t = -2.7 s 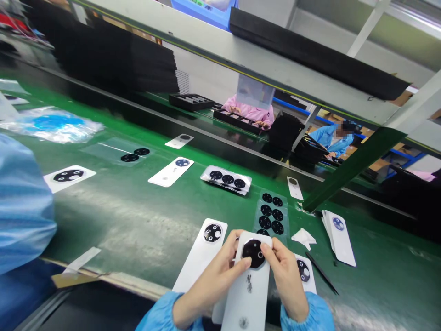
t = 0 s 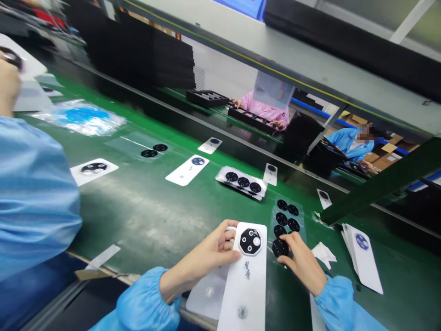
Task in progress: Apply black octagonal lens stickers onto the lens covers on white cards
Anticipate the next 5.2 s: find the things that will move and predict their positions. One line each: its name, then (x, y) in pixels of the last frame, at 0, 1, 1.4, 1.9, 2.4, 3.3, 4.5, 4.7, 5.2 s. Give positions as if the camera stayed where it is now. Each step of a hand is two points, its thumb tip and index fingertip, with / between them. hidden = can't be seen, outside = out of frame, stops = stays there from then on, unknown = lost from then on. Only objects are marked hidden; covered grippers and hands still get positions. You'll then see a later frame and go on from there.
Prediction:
white phone back card: (246, 279) (229, 245) (230, 246) (249, 249) (250, 250) (238, 257) (245, 263) stops
left hand: (245, 256)/(244, 229) (235, 236)/(236, 221) (238, 234)/(237, 220) (242, 230)/(238, 218) (244, 233)/(240, 220) (244, 242)/(243, 225) (251, 244)/(251, 231) (250, 245)/(249, 235) (250, 245)/(248, 237)
right hand: (282, 256)/(279, 242) (283, 256)/(282, 243) (285, 254)/(283, 239) (344, 249)/(342, 248) (362, 283)/(356, 283) (277, 269)/(275, 268) (270, 252)/(269, 254) (270, 254)/(269, 255) (269, 256)/(268, 256)

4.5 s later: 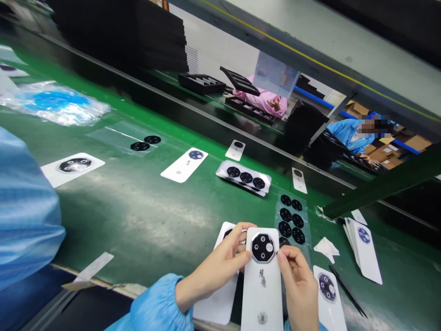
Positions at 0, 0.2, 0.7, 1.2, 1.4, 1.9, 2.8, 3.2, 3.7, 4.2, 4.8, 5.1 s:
white phone back card: (262, 281) (262, 282) (260, 283) (259, 283) (259, 284) (256, 284) (259, 284) (260, 285) (259, 286) (256, 289) (257, 291) (257, 293)
left hand: (261, 250)/(259, 233) (260, 250)/(256, 237) (259, 250)/(255, 239) (258, 250)/(254, 241) (259, 249)/(254, 240) (257, 251)/(257, 241) (259, 252)/(259, 242) (262, 252)/(257, 241) (261, 254)/(257, 242) stops
right hand: (280, 255)/(278, 256) (280, 257)/(277, 256) (278, 259)/(275, 257) (295, 255)/(290, 261) (283, 258)/(282, 257) (266, 260)/(263, 258) (275, 254)/(272, 255) (304, 259)/(298, 272) (295, 238)/(293, 235) (264, 218)/(255, 215) (286, 254)/(286, 241) (285, 254)/(287, 241)

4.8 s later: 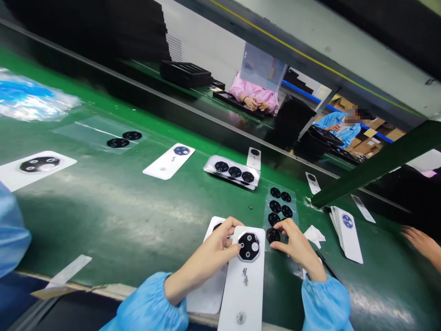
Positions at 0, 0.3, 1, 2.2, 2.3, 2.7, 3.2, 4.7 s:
white phone back card: (244, 279) (243, 281) (244, 279) (247, 278) (247, 279) (246, 278) (246, 278) (228, 260)
black octagonal lens sticker: (273, 236) (272, 237) (274, 238) (255, 245) (255, 245) (254, 245) (254, 245) (223, 225)
left hand: (248, 246)/(243, 235) (246, 247)/(243, 236) (246, 243)/(243, 234) (248, 243)/(252, 231) (249, 243)/(252, 232) (249, 243)/(252, 232) (249, 243)/(252, 231) (230, 219)/(229, 214)
right hand: (275, 243)/(274, 231) (274, 243)/(276, 232) (276, 244)/(272, 229) (260, 258)/(259, 237) (260, 258)/(259, 237) (257, 258)/(257, 238) (256, 258)/(257, 238) (244, 240)/(243, 218)

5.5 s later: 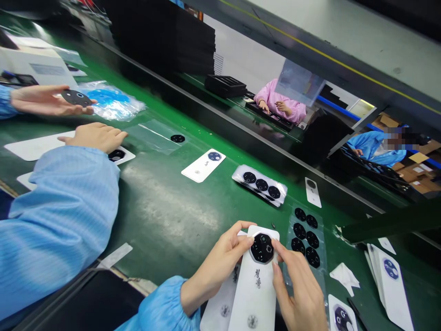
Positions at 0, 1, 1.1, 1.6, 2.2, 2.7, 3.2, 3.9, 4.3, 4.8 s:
white phone back card: (256, 280) (256, 295) (256, 297) (253, 300) (254, 301) (255, 303) (256, 305) (255, 304) (260, 305) (263, 302)
black octagonal lens sticker: (262, 248) (269, 259) (269, 260) (270, 263) (270, 265) (274, 264) (277, 267) (277, 266) (283, 267) (283, 265)
left hand: (259, 234)/(259, 231) (277, 262)/(266, 235) (281, 273)/(266, 234) (279, 274)/(266, 237) (281, 275)/(269, 238) (280, 273)/(274, 242) (282, 269)/(270, 241) (280, 260)/(277, 249) (288, 266)/(288, 267) (287, 265)/(285, 265)
right hand: (277, 266)/(271, 244) (282, 260)/(279, 266) (284, 261)/(281, 269) (289, 261)/(286, 277) (279, 259)/(283, 275) (287, 253)/(285, 273) (286, 262)/(285, 269) (290, 257)/(287, 269) (297, 253)/(287, 271) (297, 253)/(286, 269)

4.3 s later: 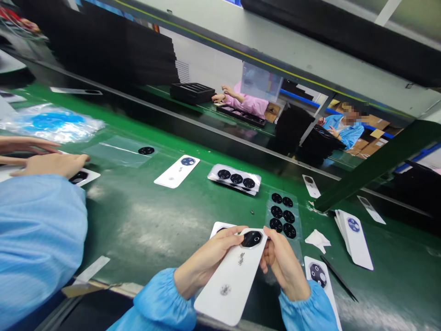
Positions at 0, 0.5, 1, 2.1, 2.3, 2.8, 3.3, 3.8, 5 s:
white phone back card: (233, 273) (238, 271) (242, 265) (246, 268) (254, 270) (246, 275) (262, 191) (266, 166) (255, 167)
white phone back card: (218, 230) (218, 230) (218, 230) (218, 230) (218, 230) (218, 230) (218, 230) (218, 230) (238, 258)
black octagonal lens sticker: (252, 239) (255, 239) (254, 238) (255, 235) (257, 238) (251, 246) (262, 180) (266, 159) (254, 161)
black octagonal lens sticker: (289, 231) (289, 231) (289, 231) (289, 231) (289, 231) (289, 231) (289, 231) hidden (276, 225)
left hand: (253, 236)/(257, 238) (254, 236)/(255, 238) (253, 235)/(253, 236) (254, 242)/(248, 215) (255, 238)/(252, 225) (255, 234)/(240, 243) (232, 225)/(231, 217) (214, 253)/(226, 226) (241, 243)/(238, 214)
right hand: (261, 225)/(258, 243) (262, 225)/(257, 242) (261, 223)/(258, 242) (259, 234)/(254, 244) (260, 233)/(255, 241) (255, 233)/(261, 247) unknown

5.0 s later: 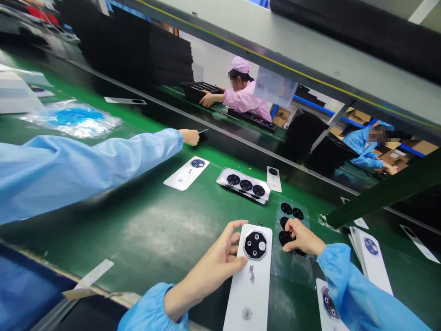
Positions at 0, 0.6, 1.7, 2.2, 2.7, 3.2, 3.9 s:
white phone back card: (249, 279) (248, 271) (249, 273) (250, 275) (259, 284) (268, 294) (262, 284)
black octagonal lens sticker: (286, 238) (286, 237) (286, 238) (286, 236) (298, 242) (292, 254) (289, 246)
left hand: (253, 261)/(250, 226) (251, 255)/(249, 223) (251, 254)/(248, 223) (252, 255)/(248, 225) (261, 255)/(258, 231) (267, 263)/(266, 238) (263, 257)/(262, 233)
right hand: (287, 249)/(288, 233) (289, 247)/(290, 235) (289, 247)/(286, 233) (290, 242)/(285, 229) (303, 251)/(301, 235) (295, 265)/(295, 250) (292, 258)/(292, 242)

